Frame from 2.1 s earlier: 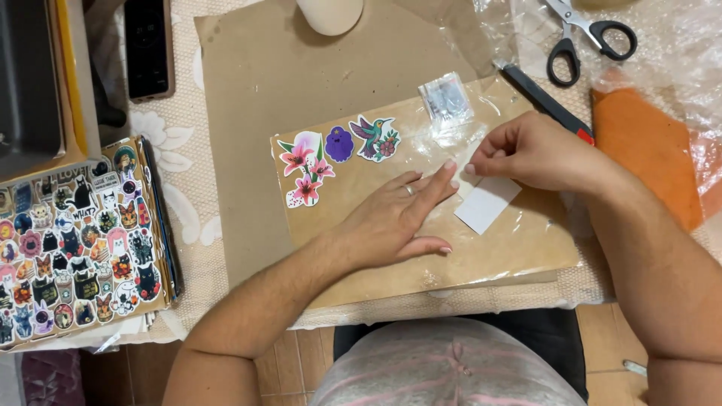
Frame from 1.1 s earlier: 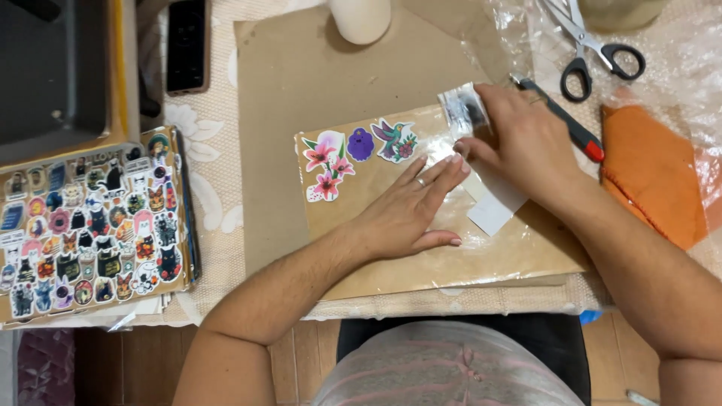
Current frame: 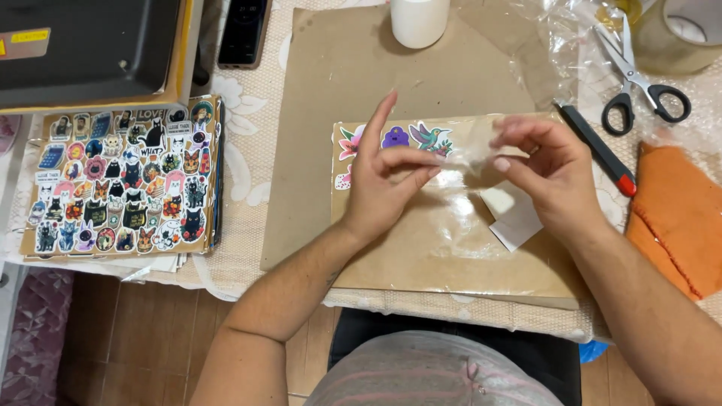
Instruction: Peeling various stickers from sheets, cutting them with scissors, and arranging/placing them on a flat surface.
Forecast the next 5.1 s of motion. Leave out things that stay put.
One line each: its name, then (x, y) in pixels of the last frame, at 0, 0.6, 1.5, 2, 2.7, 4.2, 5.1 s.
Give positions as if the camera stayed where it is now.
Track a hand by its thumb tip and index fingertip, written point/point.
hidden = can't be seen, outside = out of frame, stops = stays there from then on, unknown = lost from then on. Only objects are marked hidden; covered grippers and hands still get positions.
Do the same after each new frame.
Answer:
small photo sticker in clear sleeve: (465, 161) (474, 206) (460, 217) (460, 215) (473, 184) hidden hidden
strip of clear tape: hidden hidden (440, 330) (434, 328) hidden (444, 155) (446, 138)
left hand: (438, 169)/(394, 104) (475, 301)/(478, 271) (434, 333)/(430, 239) (428, 328)/(427, 234) (446, 187)/(402, 118) (417, 168)/(379, 113) (412, 160)/(414, 145)
right hand: (495, 166)/(509, 138) (476, 258)/(480, 157) (513, 215)/(519, 215) (517, 212)/(519, 214) (486, 207)/(491, 184) outside (491, 116)/(487, 104)

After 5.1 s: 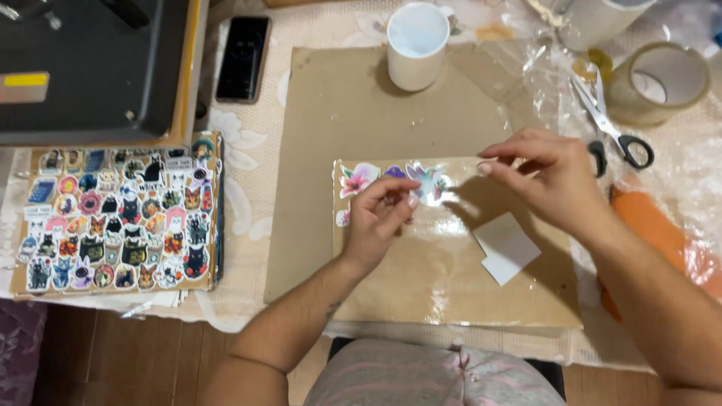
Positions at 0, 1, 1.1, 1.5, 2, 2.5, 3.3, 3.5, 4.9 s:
strip of clear tape: (446, 180) (530, 189) (528, 183) (567, 156) (535, 186) (539, 170) (519, 177) (509, 178) (518, 148)
left hand: (414, 200)/(416, 186) (515, 202)/(518, 194) (513, 199)/(517, 191) (470, 142)/(442, 70) (503, 186)/(524, 203) (499, 184)/(514, 187) (499, 179)/(501, 150) (498, 182)/(492, 166) (492, 154)/(497, 139)
right hand: (487, 162)/(483, 150) (541, 186)/(548, 160) (537, 174)/(552, 164) (583, 156)/(597, 150) (567, 191)/(550, 179) (553, 177)/(562, 167) (547, 190)/(545, 179) (534, 196)/(545, 186) outside/(702, 148)

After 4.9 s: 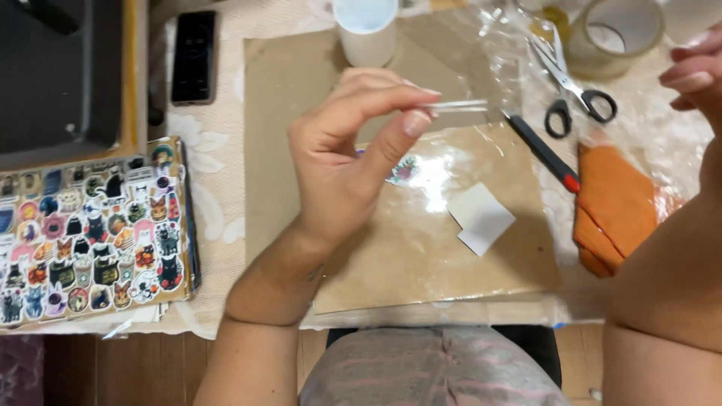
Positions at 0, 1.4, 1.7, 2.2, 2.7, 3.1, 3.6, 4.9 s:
black-handled scissors: (569, 86) hidden (513, 203) (516, 173) (522, 170) (508, 155) (508, 164) (607, 143)
strip of clear tape: (457, 107) (466, 96) (502, 140) (512, 130) (512, 125) hidden hidden hidden
left hand: (431, 117)/(435, 100) (425, 103)/(440, 88) (466, 136)/(488, 127) (479, 137)/(495, 120) (474, 124)/(503, 108) (486, 149)/(473, 126) (493, 146)/(506, 127) (444, 231)/(420, 163)

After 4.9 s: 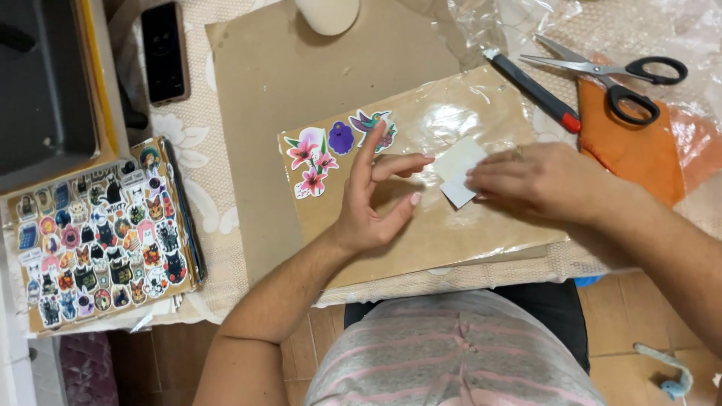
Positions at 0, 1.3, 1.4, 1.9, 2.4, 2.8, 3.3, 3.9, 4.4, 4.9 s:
rectangular purple cartoon sticker with white back: (460, 191) (412, 206) (413, 208) (414, 204) (414, 176) (411, 163) (428, 118) (416, 126) (408, 125) (416, 121)
left hand: (417, 195)/(377, 125) (417, 247)/(407, 246) (417, 249)/(407, 248) (409, 214)/(381, 224) (409, 190)/(348, 146) (409, 182)/(352, 114) (387, 162)/(336, 112) (422, 184)/(374, 116) (431, 197)/(384, 118) (427, 186)/(380, 119)
right hand: (483, 201)/(467, 184) (451, 217)/(444, 216) (451, 218)/(445, 216) (450, 217)/(445, 219) (440, 179)/(430, 161) (454, 140)/(451, 133) (443, 98)/(444, 89) (425, 104)/(436, 83) (417, 104)/(432, 82) (423, 100)/(432, 80)

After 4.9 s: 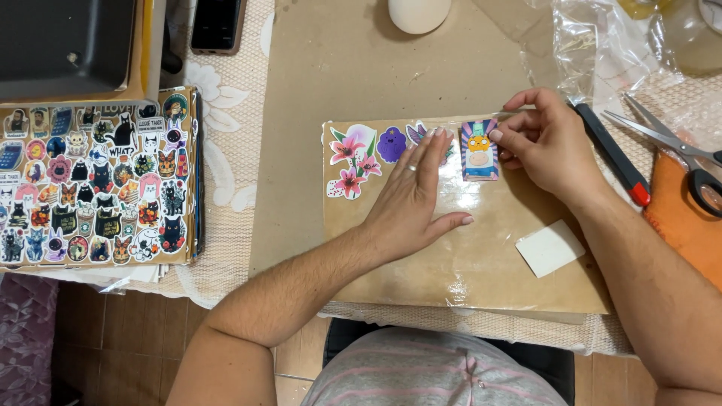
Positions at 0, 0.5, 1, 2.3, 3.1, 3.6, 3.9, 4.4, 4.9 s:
black-handled scissors: (683, 148) (683, 148) (683, 148) (674, 150) (685, 146) outside (558, 160) (541, 169) (545, 168)
strip of clear tape: hidden hidden hidden (452, 172) (456, 178) (470, 190) (509, 198) (502, 194) (494, 191)
left hand: (470, 221)/(445, 138) (469, 218)/(447, 139) (467, 217)/(451, 139) (435, 174)/(442, 167) (447, 185)/(449, 174) (456, 195)/(463, 182) (496, 202)/(501, 186) (490, 200)/(494, 182) (484, 196)/(491, 170)
right hand: (492, 130)/(508, 112) (484, 129)/(505, 104) (486, 131)/(505, 105) (636, 179)/(636, 157) (718, 170)/(698, 144) (663, 257)/(688, 209) (510, 202)/(524, 164) (511, 197)/(521, 174) (502, 191)/(520, 175)

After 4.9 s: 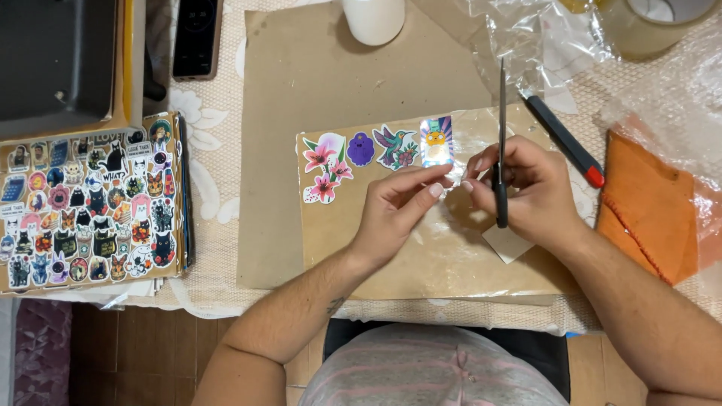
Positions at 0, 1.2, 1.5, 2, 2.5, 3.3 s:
cream rectangular sticker: (507, 242) (507, 242) (507, 242) (507, 242) (507, 242) (526, 228)
black-handled scissors: (502, 158) (461, 199) (450, 191) (450, 186) (557, 106) (601, 91)
strip of clear tape: (455, 184) (431, 163) (432, 165) (426, 161) hidden hidden
left hand: (444, 189)/(450, 164) (412, 160)/(418, 152) (419, 167)/(426, 158) (412, 163)/(425, 157) (456, 203)/(470, 193) (500, 259)/(514, 226)
right hand: (464, 183)/(479, 166) (434, 237)/(448, 209) (427, 237)/(439, 213) (429, 227)/(446, 212) (517, 150)/(541, 108) (614, 119)/(625, 104)

